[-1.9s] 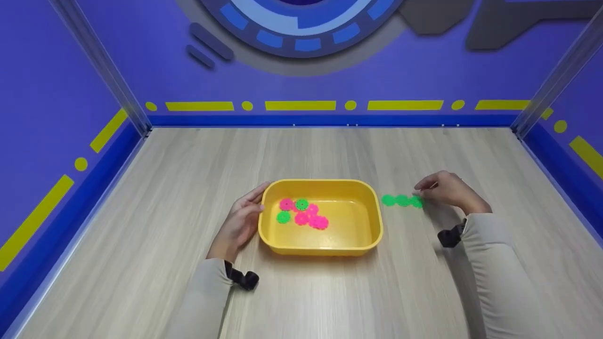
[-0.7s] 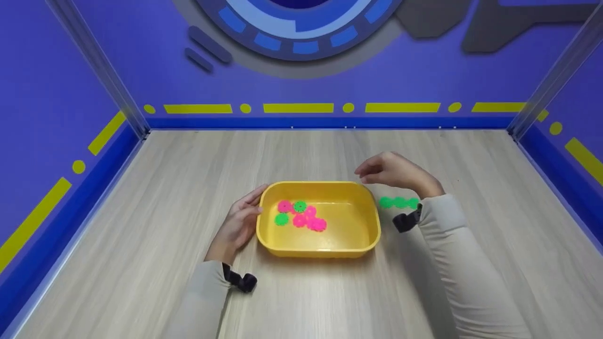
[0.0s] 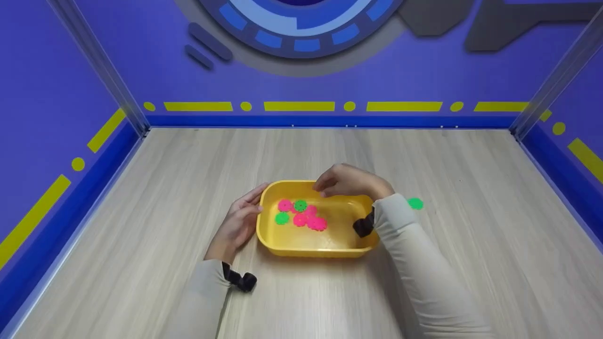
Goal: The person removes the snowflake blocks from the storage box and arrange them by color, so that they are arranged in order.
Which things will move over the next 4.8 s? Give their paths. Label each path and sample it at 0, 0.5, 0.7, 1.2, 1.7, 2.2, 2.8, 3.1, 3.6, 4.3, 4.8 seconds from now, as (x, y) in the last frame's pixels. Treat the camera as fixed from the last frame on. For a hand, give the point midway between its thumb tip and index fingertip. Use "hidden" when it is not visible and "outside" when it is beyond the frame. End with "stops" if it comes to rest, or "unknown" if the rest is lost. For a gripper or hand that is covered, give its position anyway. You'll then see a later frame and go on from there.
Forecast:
green snowflake block: (301, 205) (301, 205) (301, 205) (300, 206) (304, 212) (307, 216) (307, 222) (306, 223) (307, 223) (313, 217) (324, 207)
right hand: (321, 196) (312, 204) (309, 206) (306, 211) (307, 216) (309, 221) (312, 224) (310, 226) (312, 224) (318, 217) (328, 206)

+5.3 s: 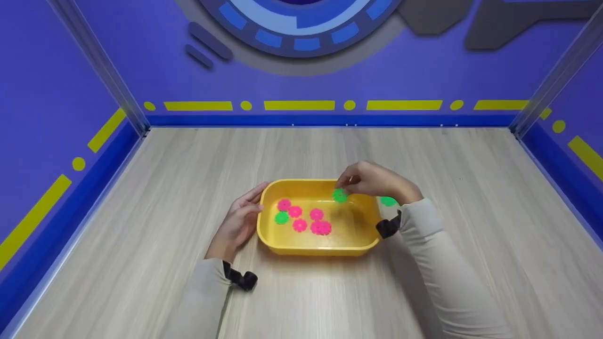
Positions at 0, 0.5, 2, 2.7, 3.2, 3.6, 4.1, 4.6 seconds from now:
green snowflake block: (339, 195) (359, 190) (412, 188) (422, 195) (429, 199) stops
right hand: (344, 194) (362, 189) (418, 187) (429, 193) (434, 197) (437, 197) (434, 195) (423, 185)

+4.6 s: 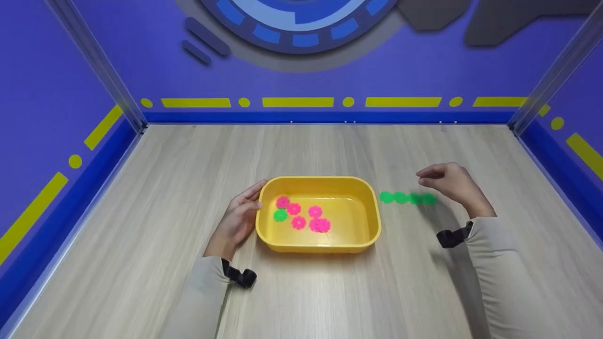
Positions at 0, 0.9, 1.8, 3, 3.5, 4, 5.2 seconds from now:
green snowflake block: (280, 216) (280, 216) (280, 216) (280, 217) (286, 218) (290, 218) (330, 190)
right hand: (422, 182) (359, 174) (310, 195) (284, 219) (289, 223) (293, 220) (333, 189)

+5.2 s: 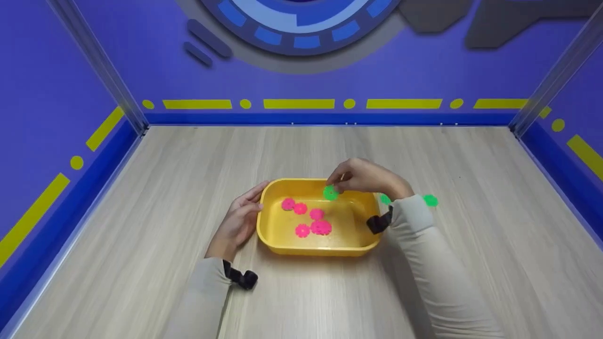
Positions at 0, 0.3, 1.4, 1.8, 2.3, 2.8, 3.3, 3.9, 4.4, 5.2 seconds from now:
green snowflake block: (331, 192) (347, 186) (414, 181) (428, 189) (441, 196) (445, 199) stops
right hand: (334, 191) (352, 185) (418, 181) (434, 187) (446, 194) (449, 198) (450, 199) (447, 191) (430, 176) (389, 168)

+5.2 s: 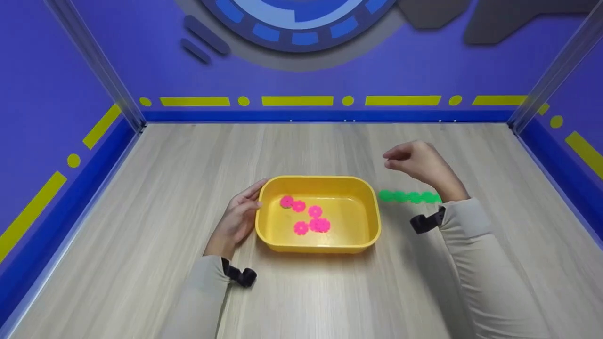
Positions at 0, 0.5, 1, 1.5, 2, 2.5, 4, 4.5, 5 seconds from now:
pink snowflake block: (286, 202) (286, 202) (286, 202) (286, 202) (286, 202) (287, 204) (288, 214) (288, 212) (276, 230)
right hand: (388, 165) (347, 171) (319, 185) (302, 197) (296, 200) (292, 207) (292, 218) stops

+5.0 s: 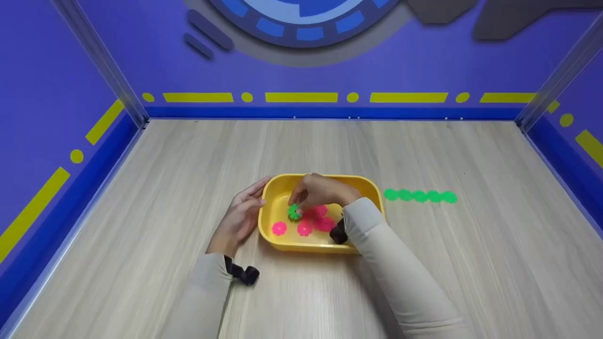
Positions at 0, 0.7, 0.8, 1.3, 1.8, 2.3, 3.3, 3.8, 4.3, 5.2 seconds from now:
green snowflake block: (295, 213) (307, 200) (310, 197) (325, 190) (346, 185) (376, 182) (434, 183) (455, 191) (463, 195) (465, 196)
right hand: (297, 213) (309, 199) (312, 197) (327, 190) (349, 185) (380, 181) (439, 182) (460, 189) (468, 195) (469, 190)

